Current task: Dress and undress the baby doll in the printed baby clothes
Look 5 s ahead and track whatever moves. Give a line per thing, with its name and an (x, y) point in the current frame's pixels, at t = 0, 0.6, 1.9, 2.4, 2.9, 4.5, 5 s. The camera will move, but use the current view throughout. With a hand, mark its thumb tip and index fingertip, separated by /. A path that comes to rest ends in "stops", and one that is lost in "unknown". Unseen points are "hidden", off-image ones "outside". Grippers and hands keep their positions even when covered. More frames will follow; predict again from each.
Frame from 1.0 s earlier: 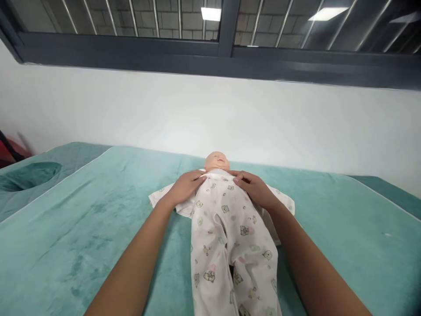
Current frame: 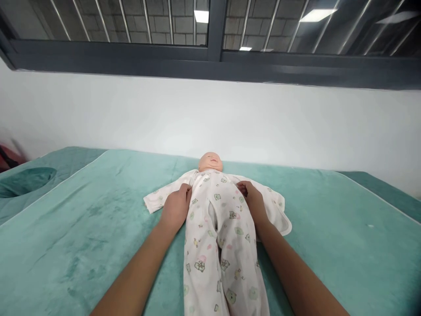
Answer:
printed baby pants: (220, 233) (223, 230) (221, 231) (219, 230) (217, 232) (218, 234) (208, 233)
left hand: (190, 191)/(191, 193) (203, 205)/(206, 198) (203, 197)/(200, 193) (198, 199)/(194, 190) (196, 199)/(193, 198) (205, 205)/(202, 192) (198, 190)/(197, 191)
right hand: (237, 191)/(236, 187) (236, 199)/(229, 195) (232, 192)/(228, 189) (232, 194)/(227, 189) (231, 197)/(224, 195) unknown

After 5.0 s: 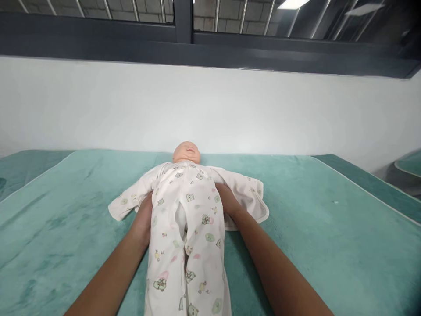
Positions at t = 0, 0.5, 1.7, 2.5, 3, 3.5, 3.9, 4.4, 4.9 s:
baby doll: (187, 153) (186, 152) (177, 160) (179, 162) (180, 164) (183, 162) (188, 161) (191, 158) (191, 158)
printed baby pants: (188, 228) (190, 229) (201, 242) (209, 239) (213, 237) (208, 240) (198, 256) (200, 262) (204, 261)
left hand: (171, 187)/(173, 187) (172, 193)/(171, 193) (171, 234)/(179, 226) (162, 243)/(173, 234) (166, 274)/(169, 266) (211, 308)/(179, 261) outside/(164, 275) outside outside

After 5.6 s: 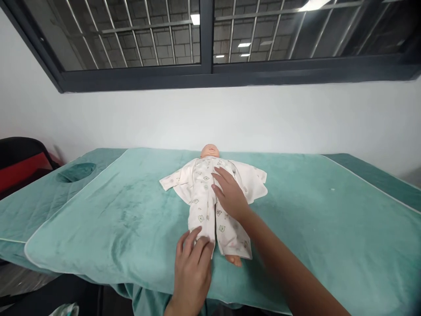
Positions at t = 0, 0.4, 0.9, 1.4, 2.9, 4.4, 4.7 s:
printed baby shirt: (240, 174) (240, 174) (240, 174) (240, 174) (209, 171) (212, 186) (212, 192)
left hand: (203, 253)/(218, 245) (195, 257)/(206, 253) (192, 209)/(199, 202) (190, 208)/(196, 207) (176, 190)/(171, 182) (201, 156)/(202, 159) (207, 152)/(206, 156)
right hand: (215, 186)/(209, 177) (220, 191)/(216, 179) (244, 207)/(234, 201) (249, 207)/(243, 207) (222, 168)/(219, 165) (209, 159)/(214, 161) (211, 158)/(213, 164)

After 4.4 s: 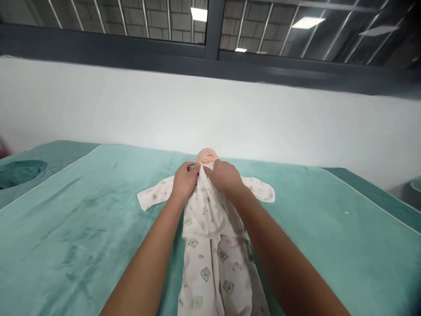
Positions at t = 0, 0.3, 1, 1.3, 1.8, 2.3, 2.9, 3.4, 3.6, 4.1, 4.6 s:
left hand: (199, 165)/(200, 169) (206, 160)/(205, 165) (208, 157)/(208, 161) (207, 162)/(209, 165) (215, 164)/(215, 169) (210, 159)/(210, 164) (211, 162)/(211, 165) (213, 163)/(208, 158) (212, 164)/(210, 159) (208, 166)/(213, 163) (206, 163)/(209, 164)
right hand: (209, 169)/(214, 172) (210, 167)/(212, 175) (217, 158)/(223, 164) (213, 163)/(219, 167) (215, 162)/(217, 168) (215, 164)/(212, 164) (213, 167)/(212, 164) (209, 169)/(209, 161) (214, 165)/(212, 165) stops

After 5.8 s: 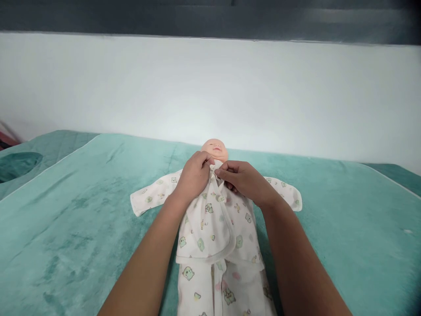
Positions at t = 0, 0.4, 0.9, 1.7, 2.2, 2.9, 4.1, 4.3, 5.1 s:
left hand: (207, 163)/(214, 166) (215, 165)/(216, 165) (216, 164)/(215, 169) (217, 174)/(216, 179) (220, 175)/(217, 180) (218, 173)/(213, 181) (217, 177)/(207, 185) (216, 175)/(207, 182) (221, 175)/(218, 178)
right hand: (218, 172)/(225, 182) (221, 166)/(220, 168) (222, 167)/(219, 167) (220, 169)/(233, 182) (222, 171)/(224, 179) (224, 170)/(227, 179) (218, 182)/(224, 175) (220, 181)/(224, 175) (219, 177)/(223, 175)

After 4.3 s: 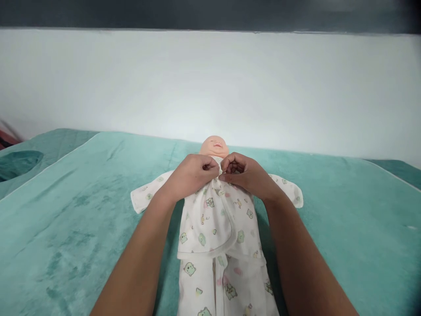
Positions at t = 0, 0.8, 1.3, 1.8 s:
left hand: (217, 171)/(208, 178) (222, 171)/(219, 175) (217, 182)/(216, 186) (220, 214)/(215, 211)
right hand: (221, 177)/(225, 172) (220, 173)/(224, 172) (217, 175)/(229, 186) (223, 217)/(224, 207)

